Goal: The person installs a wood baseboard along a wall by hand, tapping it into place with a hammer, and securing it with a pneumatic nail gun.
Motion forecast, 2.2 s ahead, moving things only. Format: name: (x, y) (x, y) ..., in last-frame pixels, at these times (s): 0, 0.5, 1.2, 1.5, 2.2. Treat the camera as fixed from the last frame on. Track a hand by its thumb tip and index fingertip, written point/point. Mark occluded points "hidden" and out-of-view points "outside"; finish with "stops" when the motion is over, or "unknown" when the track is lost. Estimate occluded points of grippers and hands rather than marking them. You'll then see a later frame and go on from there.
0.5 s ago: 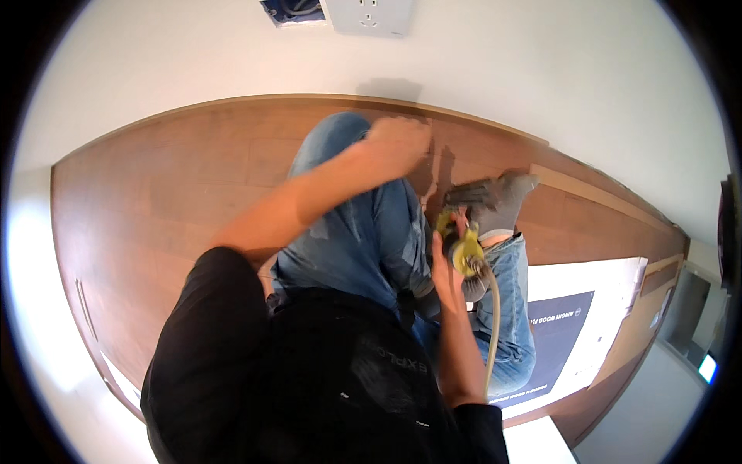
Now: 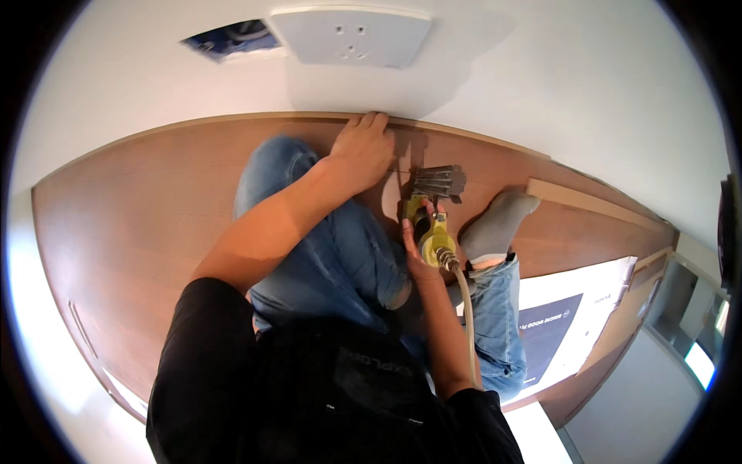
yellow pneumatic nail gun with air hose: (430, 220) (417, 205) (391, 190) (384, 185) (400, 171)
left hand: (387, 156)/(380, 144) (381, 152)/(373, 142) (381, 150)/(378, 141) (383, 151)/(384, 143) (364, 156)/(359, 139)
right hand: (404, 221)/(425, 202) (392, 205)/(405, 182) (374, 190)/(391, 166) (370, 191)/(389, 163) (378, 191)/(402, 162)

